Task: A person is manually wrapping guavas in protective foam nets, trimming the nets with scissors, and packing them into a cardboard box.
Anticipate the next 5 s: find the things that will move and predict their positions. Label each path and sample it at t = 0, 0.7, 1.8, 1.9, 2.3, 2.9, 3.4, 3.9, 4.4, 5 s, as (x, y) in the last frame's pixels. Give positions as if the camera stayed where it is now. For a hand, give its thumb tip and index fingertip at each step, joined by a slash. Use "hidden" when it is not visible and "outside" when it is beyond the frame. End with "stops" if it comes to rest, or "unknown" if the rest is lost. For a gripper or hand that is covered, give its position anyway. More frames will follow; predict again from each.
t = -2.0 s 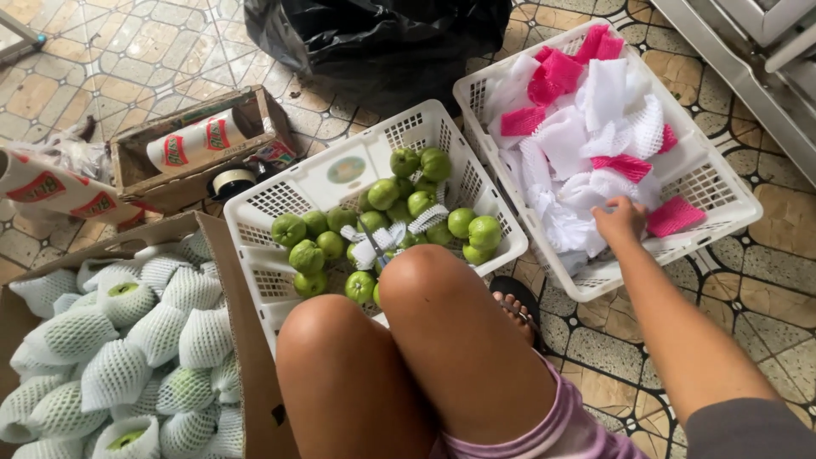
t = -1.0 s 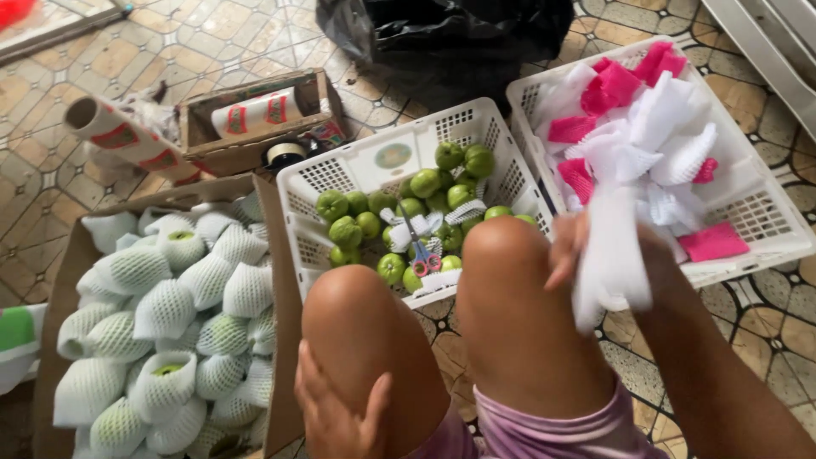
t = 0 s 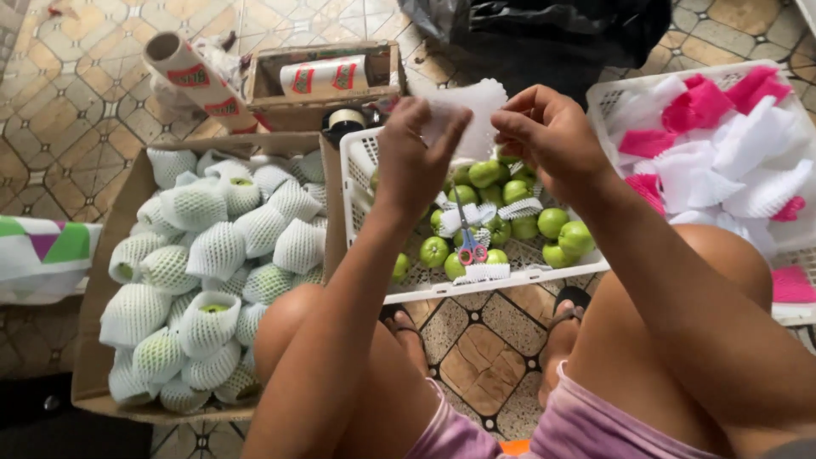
white foam net sleeve: (464, 117) (493, 109) (479, 155) (473, 165) (485, 145) (497, 146) (473, 129) (501, 122) (485, 105) (386, 114)
left hand: (469, 113)/(451, 128) (397, 120)/(430, 150) (444, 170)/(436, 122) (433, 174)/(434, 144) (467, 155)/(457, 140) (481, 168)/(474, 178) (434, 144)/(423, 112) (454, 130)/(476, 124) (396, 96)/(404, 70) (323, 101)/(321, 72)
right hand: (501, 115)/(508, 104) (513, 109)/(500, 84) (514, 161)/(486, 144) (499, 181)/(485, 164) (500, 148)/(489, 132) (501, 144)/(508, 137) (499, 130)/(502, 126) (489, 149)/(485, 122) (511, 120)/(507, 106) (581, 166)/(577, 151)

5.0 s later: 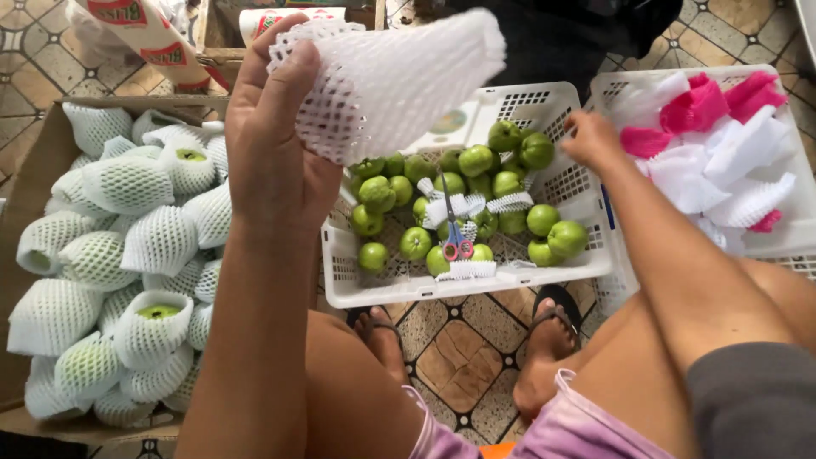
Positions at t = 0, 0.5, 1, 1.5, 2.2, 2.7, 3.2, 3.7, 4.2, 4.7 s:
white foam net sleeve: (385, 84) (376, 134) (441, 185) (588, 235) (452, 106) (484, 71) (516, 74) (520, 66) (513, 95) (511, 134)
green guava: (537, 150) (524, 148) (536, 90) (605, 132) (646, 201) (647, 173) (656, 119) (702, 94) (632, 119) (608, 138)
left hand: (304, 62)/(299, 17) (307, 61)/(319, 52) (432, 125)/(424, 112) (576, 167)/(574, 147) (478, 118)/(466, 105) (499, 118)/(464, 89) (544, 152)/(560, 144) (550, 147)/(562, 130) (504, 143)/(501, 133) (538, 151)/(491, 90)
right hand: (571, 145)/(568, 127) (529, 170)/(529, 139) (544, 89)/(524, 74) (594, 146)/(546, 121) (578, 206)/(521, 102) (573, 185)/(529, 102) (551, 148)/(550, 97) (578, 135)/(562, 85) (543, 149)/(532, 99) (511, 171)/(528, 89)

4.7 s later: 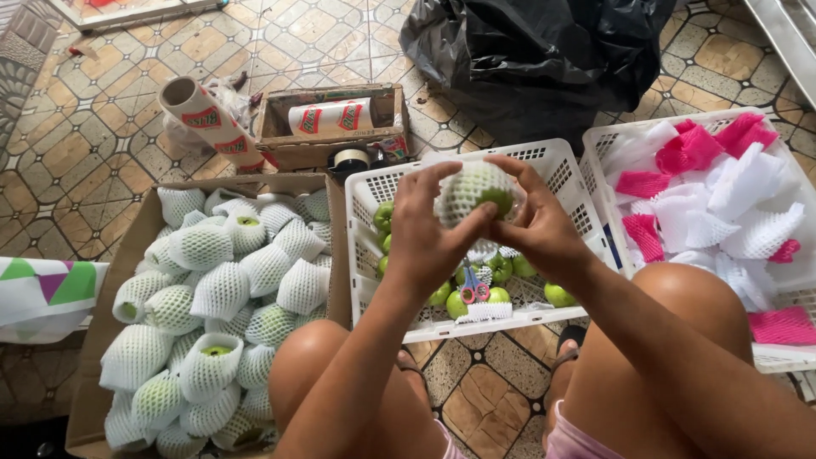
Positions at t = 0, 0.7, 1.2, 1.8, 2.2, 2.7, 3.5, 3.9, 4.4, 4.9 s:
white foam net sleeve: (474, 194) (485, 196) (478, 195) (488, 164) (501, 155) (518, 145) (517, 153) (536, 158) (538, 168) (487, 202)
green guava: (478, 195) (478, 197) (481, 194) (496, 170) (505, 160) (515, 148) (514, 151) (533, 146) (532, 148) (466, 189)
left hand: (494, 205)/(455, 161) (469, 184)/(466, 156) (488, 200)/(450, 149) (509, 208)/(515, 181) (524, 215)/(530, 181) (516, 212)/(521, 209) (495, 197)/(488, 181) (516, 216)/(522, 227) (527, 227)/(531, 241) (410, 165)/(423, 150)
right hand: (475, 223)/(489, 157) (465, 229)/(477, 158) (490, 215)/(481, 160) (503, 193)/(503, 145) (516, 182)/(519, 136) (525, 187)/(526, 149) (556, 263)/(555, 241) (554, 258)/(553, 242) (552, 254)/(551, 242) (533, 195)/(532, 190)

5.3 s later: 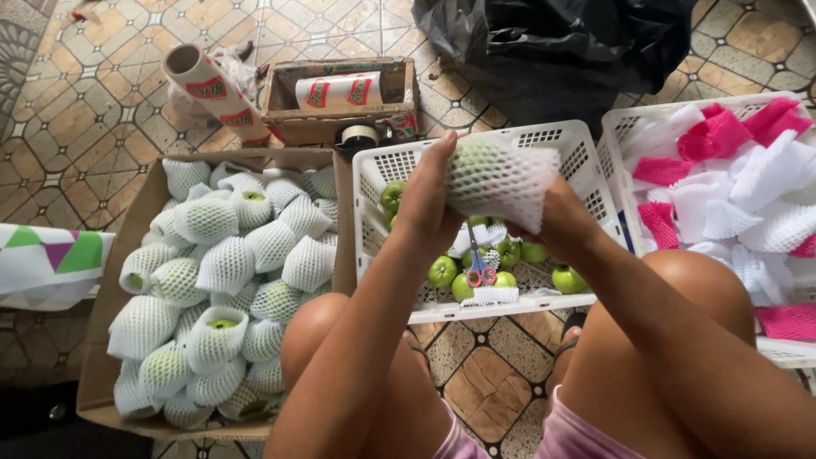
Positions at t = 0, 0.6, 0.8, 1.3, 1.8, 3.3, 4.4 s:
white foam net sleeve: (500, 181) (452, 152) (429, 123) (426, 127) (407, 117) (431, 142) (415, 139)
green guava: (477, 176) (433, 163) (409, 138) (405, 141) (387, 136) (407, 144) (394, 141)
blue and pink scissors: (478, 261) (478, 261) (478, 261) (460, 256) (438, 212) (499, 223) (486, 223)
left hand: (448, 134)/(468, 137) (381, 118)/(427, 129) (362, 125)/(405, 117) (359, 126)/(383, 104) (339, 110)/(400, 106) (442, 142)/(402, 104) (415, 123)/(383, 106)
right hand: (526, 161)/(525, 160) (542, 126)/(540, 141) (480, 198)/(482, 206) (468, 275)/(479, 262) (462, 226)/(459, 219) (503, 259)/(485, 259) (483, 261)/(479, 259)

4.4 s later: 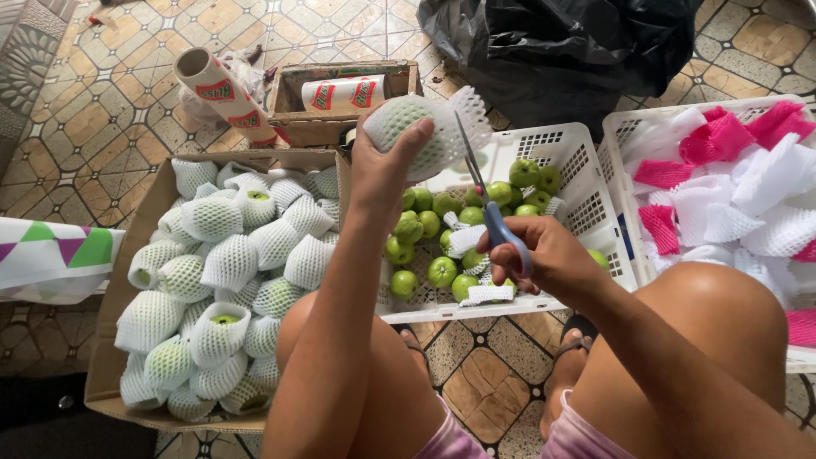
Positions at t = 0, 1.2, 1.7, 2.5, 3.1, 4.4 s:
white foam net sleeve: (426, 133) (418, 141) (415, 140) (398, 133) (413, 139) (407, 137)
green guava: (405, 134) (407, 142) (405, 141) (384, 136) (400, 141) (392, 140)
left hand: (426, 116)/(395, 100) (430, 124)/(402, 112) (423, 123)/(397, 112) (398, 115)/(371, 106) (429, 129)/(391, 102) (410, 117)/(382, 110)
right hand: (491, 253)/(487, 253) (487, 242)/(489, 249) (484, 249)/(486, 254) (527, 262)/(497, 270) (514, 262)/(492, 264) (507, 259)/(486, 253)

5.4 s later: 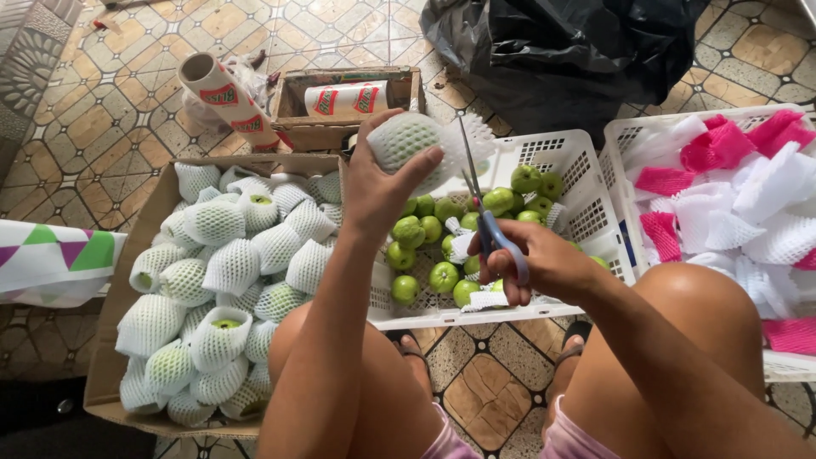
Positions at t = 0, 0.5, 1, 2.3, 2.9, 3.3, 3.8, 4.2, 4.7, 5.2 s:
white foam net sleeve: (425, 148) (409, 148) (415, 149) (419, 155) (385, 141) (394, 142) (431, 157) (429, 154) (434, 160) (422, 153)
green guava: (407, 149) (396, 149) (404, 150) (407, 156) (371, 145) (381, 144) (415, 156) (411, 153) (419, 158) (405, 151)
blue and pink scissors: (482, 214) (472, 213) (476, 207) (478, 209) (486, 236) (487, 223) (488, 208) stops
left hand: (446, 153)/(403, 109) (431, 145)/(391, 110) (435, 147)/(399, 112) (429, 152)/(400, 114) (382, 135)/(353, 111) (409, 147)/(369, 107) (452, 165)/(415, 114) (448, 162)/(409, 112) (459, 173)/(426, 120) (442, 161)/(406, 113)
right hand: (485, 259)/(474, 256) (468, 264)/(471, 261) (470, 254)/(473, 256) (475, 253)/(472, 248) (521, 285)/(479, 278) (516, 277)/(475, 268) (499, 255)/(477, 251) (489, 247)/(487, 248) (512, 242)/(483, 251) (509, 251)/(486, 257)

